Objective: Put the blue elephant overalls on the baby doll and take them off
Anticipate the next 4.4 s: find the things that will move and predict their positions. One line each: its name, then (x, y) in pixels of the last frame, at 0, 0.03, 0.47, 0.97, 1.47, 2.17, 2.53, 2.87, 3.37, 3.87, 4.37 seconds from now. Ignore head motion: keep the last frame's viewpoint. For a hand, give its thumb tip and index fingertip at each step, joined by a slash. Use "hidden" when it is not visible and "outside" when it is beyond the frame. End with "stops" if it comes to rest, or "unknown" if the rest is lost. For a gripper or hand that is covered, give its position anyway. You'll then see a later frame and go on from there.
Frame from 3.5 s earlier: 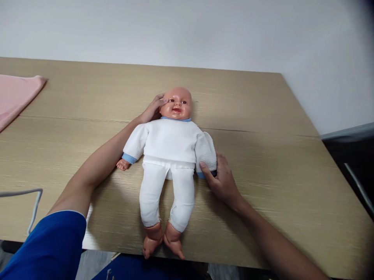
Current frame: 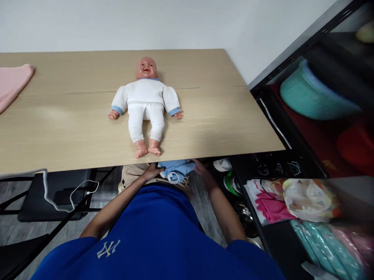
blue elephant overalls: (176, 170) (177, 170) (171, 174) (172, 182) (155, 165) (150, 162) (151, 163) (157, 160) (156, 157) (154, 153) (154, 149)
left hand: (169, 167)/(162, 154) (169, 168)/(163, 155) (150, 183)/(150, 177) (168, 175)/(166, 168) (161, 157)/(158, 144) (146, 163)/(145, 158) (141, 175)/(151, 155) (143, 158)/(144, 154) (136, 163)/(141, 161) (146, 153)/(144, 141) (140, 143)/(137, 141)

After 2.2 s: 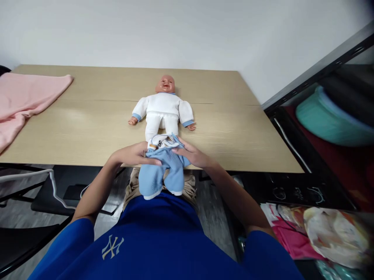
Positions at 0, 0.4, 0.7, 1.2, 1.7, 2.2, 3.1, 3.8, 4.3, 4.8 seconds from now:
blue elephant overalls: (164, 166) (165, 166) (170, 165) (170, 162) (168, 158) (167, 155) (169, 146) (167, 155) (166, 148) (164, 139)
left hand: (162, 165)/(160, 161) (155, 176)/(165, 159) (159, 161)/(158, 158) (153, 163)/(155, 164) (162, 156)/(159, 146) (155, 148)/(152, 145) (158, 145)/(154, 137) (155, 154)/(151, 147) (153, 148)/(151, 139) (150, 139)/(152, 137)
right hand: (171, 150)/(165, 137) (164, 167)/(160, 157) (167, 173)/(162, 162) (168, 158)/(164, 161) (158, 158)/(155, 146) (161, 154)/(161, 149) (161, 148)/(161, 144) (165, 153)/(163, 138) (161, 149)/(161, 137) (161, 139)/(163, 134)

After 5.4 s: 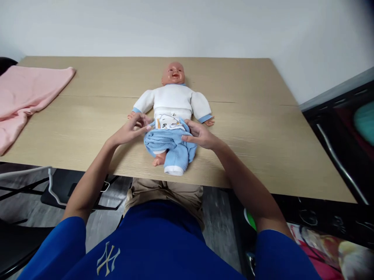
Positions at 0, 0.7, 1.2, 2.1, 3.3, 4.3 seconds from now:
blue elephant overalls: (170, 143) (176, 142) (180, 145) (182, 148) (184, 140) (185, 149)
left hand: (153, 128)/(149, 123) (180, 134)/(181, 130) (177, 139)/(186, 131) (173, 151)/(176, 148) (175, 141)/(178, 139) (188, 146)/(184, 144)
right hand: (179, 139)/(174, 130) (185, 135)/(182, 137) (182, 148)/(187, 147) (189, 157)/(182, 150) (196, 134)/(189, 141) (190, 151)/(191, 141)

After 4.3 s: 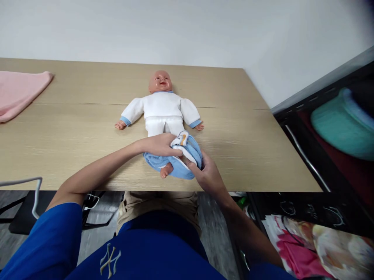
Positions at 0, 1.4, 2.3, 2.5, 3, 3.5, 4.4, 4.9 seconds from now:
blue elephant overalls: (178, 157) (178, 156) (178, 149) (179, 149) (177, 151) (174, 147) (169, 143) (168, 141)
left hand: (181, 154)/(176, 152) (180, 153)/(183, 139) (179, 145)/(179, 139) (179, 144)/(178, 136) (181, 148)/(176, 141) (158, 145)/(154, 142) (153, 129)/(148, 131) (153, 129)/(147, 131)
right hand: (184, 159)/(183, 148) (188, 159)/(196, 150) (186, 153)/(190, 148) (186, 151)/(191, 148) (195, 157)/(193, 146) (186, 126)/(186, 127) (182, 123)/(184, 128) (182, 125)/(184, 129)

